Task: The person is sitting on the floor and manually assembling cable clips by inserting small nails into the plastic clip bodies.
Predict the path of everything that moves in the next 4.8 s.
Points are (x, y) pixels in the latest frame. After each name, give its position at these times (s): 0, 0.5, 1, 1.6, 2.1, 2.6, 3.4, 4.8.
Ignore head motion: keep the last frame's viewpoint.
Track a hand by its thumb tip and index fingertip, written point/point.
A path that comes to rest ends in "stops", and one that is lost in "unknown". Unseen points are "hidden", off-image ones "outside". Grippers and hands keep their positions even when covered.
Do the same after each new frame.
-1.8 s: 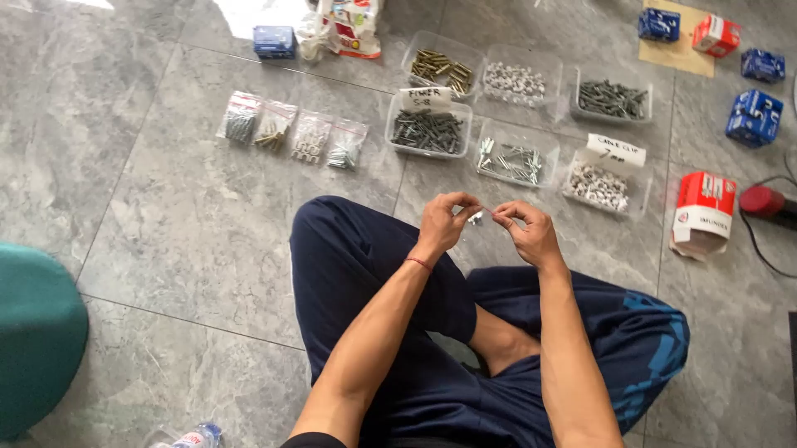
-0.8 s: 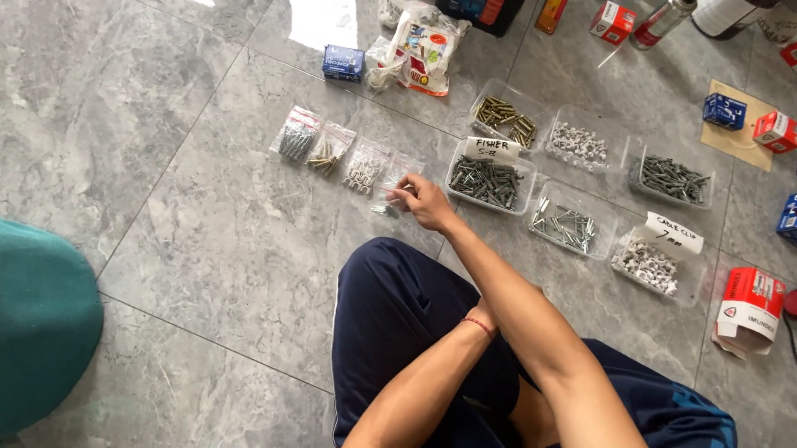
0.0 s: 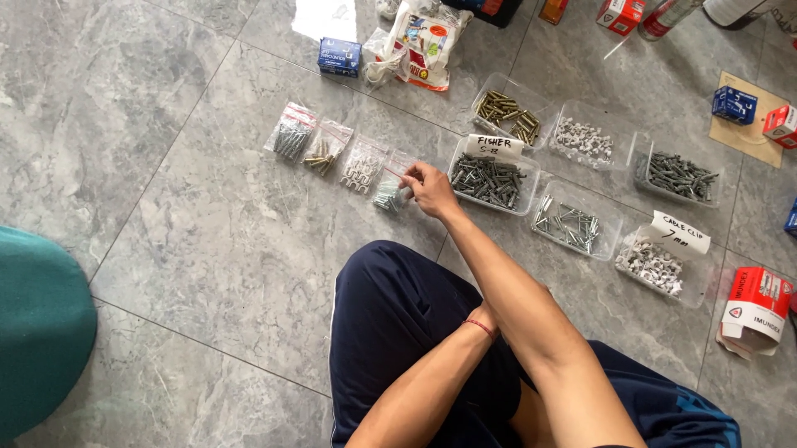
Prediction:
left hand: (424, 348)/(424, 340) (426, 371)/(426, 360) (428, 374)/(428, 362) (519, 309)/(515, 298) (552, 335)/(548, 324) (546, 340)/(547, 331) (529, 335)/(536, 327) (573, 343)/(561, 320)
right hand: (402, 177)/(403, 180) (390, 189)/(390, 190) (400, 187)/(397, 187) (409, 179)/(408, 176) (723, 283)/(727, 278) (763, 359)/(769, 352) (747, 349)/(749, 351) (589, 344)/(595, 334)

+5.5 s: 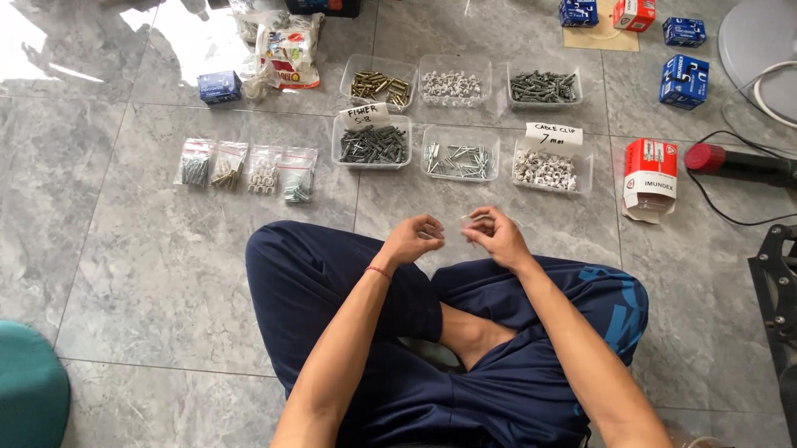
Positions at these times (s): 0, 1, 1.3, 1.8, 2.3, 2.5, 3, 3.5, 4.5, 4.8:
empty clear zip bag with red strip: (470, 229) (446, 229) (447, 232) (449, 235) (446, 237) (444, 238) (448, 234) (447, 240) stops
white cable clip with nail: hidden hidden hidden hidden (448, 215) (445, 216) (443, 187) stops
white cable clip with nail: hidden hidden hidden (507, 166) (466, 196) (459, 193) stops
left hand: (441, 246)/(441, 232) (444, 228)/(442, 225) (445, 229)/(442, 227) (447, 235)/(444, 229) (442, 238)/(442, 232) stops
right hand: (466, 234)/(471, 217) (517, 155)/(521, 146) (524, 150)/(528, 148) (511, 171)/(513, 163) (472, 204)/(468, 194) (474, 203)/(471, 193) (531, 170)/(538, 160) (528, 160)/(528, 155) (543, 146)/(534, 138) (520, 161)/(522, 153)

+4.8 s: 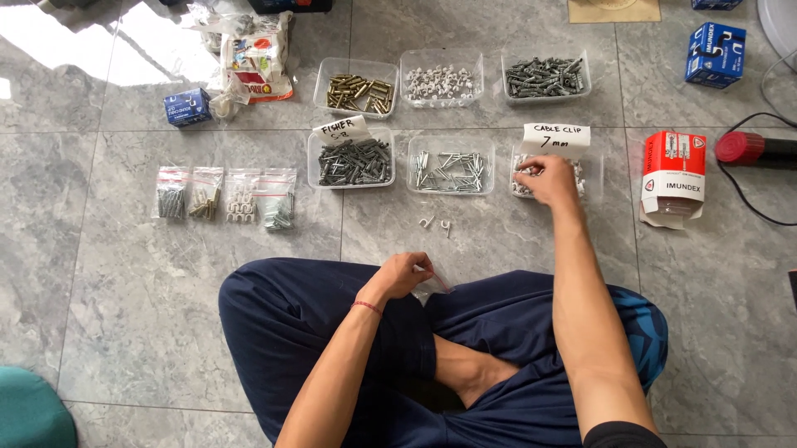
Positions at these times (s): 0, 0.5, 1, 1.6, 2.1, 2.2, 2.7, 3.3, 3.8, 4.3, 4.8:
bunch of white cable clips: hidden hidden (556, 170) (562, 169) (567, 169) (566, 169) (565, 166) (552, 176) (515, 210) (473, 248) (471, 253)
right hand: (517, 178)/(519, 169) (514, 176)/(516, 169) (553, 152)/(556, 154) (518, 181)/(521, 178) (567, 154)/(570, 157) (565, 155)/(566, 157) (561, 153)/(574, 164) (559, 173)/(545, 180) (541, 187)/(541, 183) (475, 247)/(476, 241) (442, 238)/(438, 234)

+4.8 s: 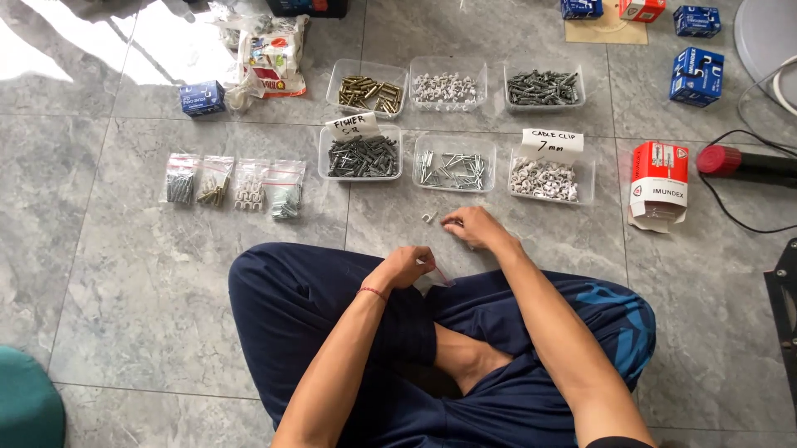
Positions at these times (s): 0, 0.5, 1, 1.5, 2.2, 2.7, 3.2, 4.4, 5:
bunch of white cable clips: (477, 235) (474, 242) (480, 244) (487, 247) (487, 247) (481, 245) hidden (500, 234) (500, 234)
bunch of white cable clips: hidden hidden hidden hidden hidden hidden hidden (548, 164) (563, 145)
right hand: (445, 228)/(442, 225) (478, 234)/(478, 228) (457, 240)/(458, 222) (437, 238)/(421, 208) (473, 225)/(463, 213) (501, 247)/(501, 237) (462, 238)/(472, 228) (545, 169)/(549, 163) (568, 143)/(569, 136)

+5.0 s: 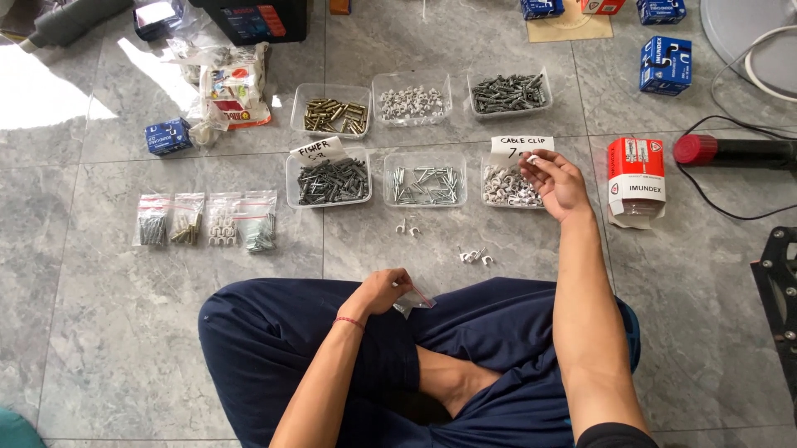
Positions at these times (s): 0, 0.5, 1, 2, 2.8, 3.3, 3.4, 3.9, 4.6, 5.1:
bunch of white cable clips: (533, 161) (527, 173) (513, 185) (507, 173) (527, 163) (533, 164) (535, 163) (513, 173) (516, 172) (522, 174)
right hand: (538, 158)/(538, 151) (532, 163)/(538, 155) (504, 191)/(512, 182) (502, 175)/(507, 167) (530, 163)/(532, 153) (544, 159)/(544, 150) (545, 156)/(546, 148) (503, 183)/(510, 167) (509, 175)/(515, 172) (505, 173)/(516, 172)

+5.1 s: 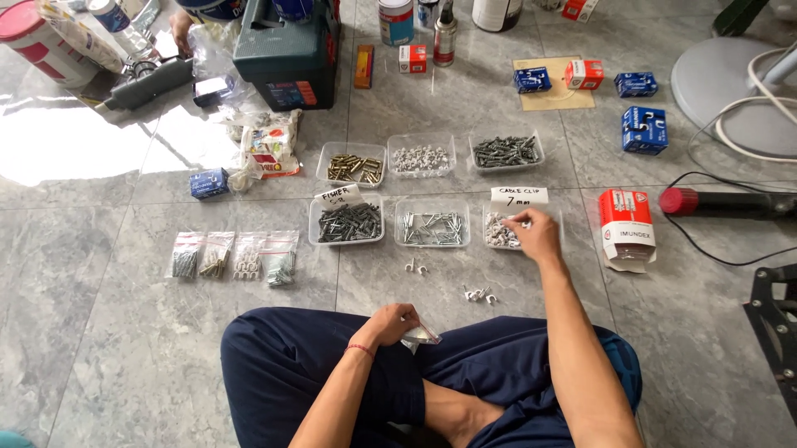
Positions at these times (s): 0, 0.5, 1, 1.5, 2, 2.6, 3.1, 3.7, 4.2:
empty clear zip bag with red strip: (421, 335) (427, 333) (424, 338) (422, 338) (421, 343) (417, 342) (420, 345) (424, 354) (425, 353)
bunch of white cable clips: (519, 224) (422, 305) (424, 316) (428, 318) (429, 319) (426, 315) (436, 313) (436, 312) (431, 318)
left hand: (417, 326)/(416, 323) (416, 333)/(416, 327) (414, 336)/(414, 333) (417, 336)/(416, 331) (414, 339)/(413, 334) (412, 334)/(412, 331) (416, 339)/(415, 336) (418, 352)/(418, 349) (419, 351)/(419, 348)
right hand: (505, 223)/(514, 223) (420, 317)/(427, 309) (423, 323)/(429, 315) (424, 317)/(427, 311) (425, 316)/(429, 312) (426, 315)/(429, 312) (442, 301)/(433, 294) (426, 321)/(428, 307) (424, 315)/(425, 307)

